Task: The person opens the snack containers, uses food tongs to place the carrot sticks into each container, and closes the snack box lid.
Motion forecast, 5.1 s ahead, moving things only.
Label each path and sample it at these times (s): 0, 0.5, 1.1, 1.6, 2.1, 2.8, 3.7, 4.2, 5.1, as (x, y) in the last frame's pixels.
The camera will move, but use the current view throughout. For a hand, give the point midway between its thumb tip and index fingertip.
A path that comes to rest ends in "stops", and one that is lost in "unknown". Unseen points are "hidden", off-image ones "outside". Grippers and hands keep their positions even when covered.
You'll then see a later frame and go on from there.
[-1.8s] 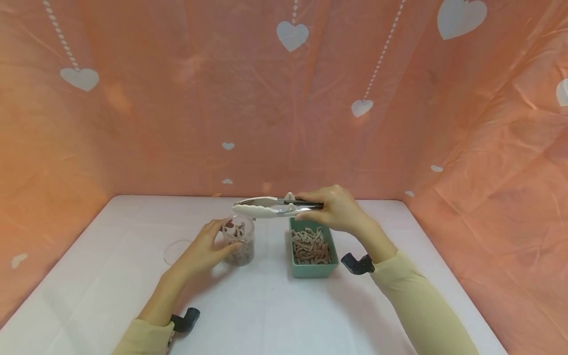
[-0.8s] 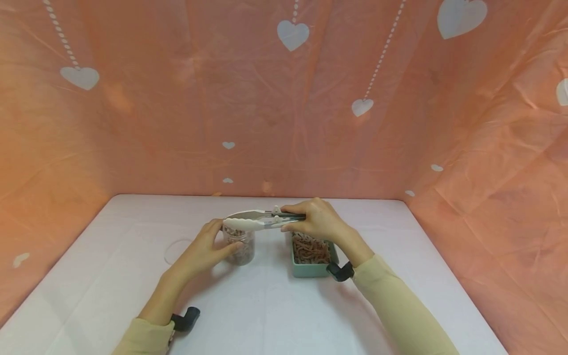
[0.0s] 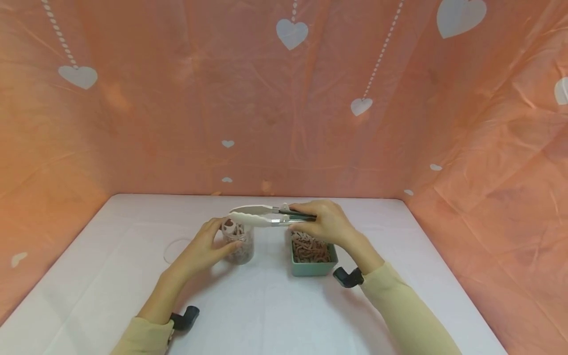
metal food tongs with white tips: (274, 216) (315, 214) (373, 223) (383, 235) (381, 241) (382, 244) (386, 249) stops
left hand: (232, 231) (232, 230) (232, 230) (232, 230) (232, 230) (232, 231) (231, 230) (231, 230) (187, 217)
right hand: (286, 218) (324, 221) (376, 234) (387, 242) (384, 246) (383, 251) (375, 228) (329, 214) (256, 222)

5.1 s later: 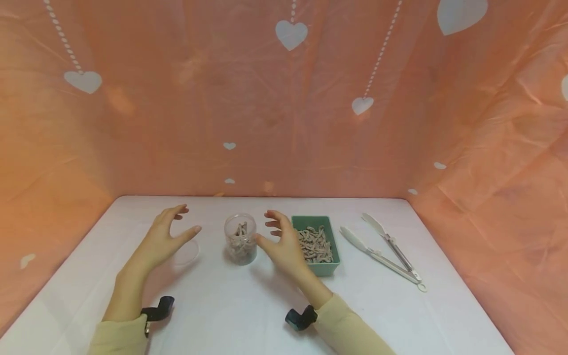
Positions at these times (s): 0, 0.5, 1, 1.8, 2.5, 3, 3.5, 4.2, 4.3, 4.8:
clear round plastic lid: (185, 252) (185, 252) (183, 249) (185, 247) (203, 216) (232, 218) (237, 222) stops
left hand: (190, 217) (182, 231) (184, 251) (186, 246) (209, 215) (229, 217) (235, 222) (238, 224) stops
right hand: (257, 222) (241, 231) (241, 233) stops

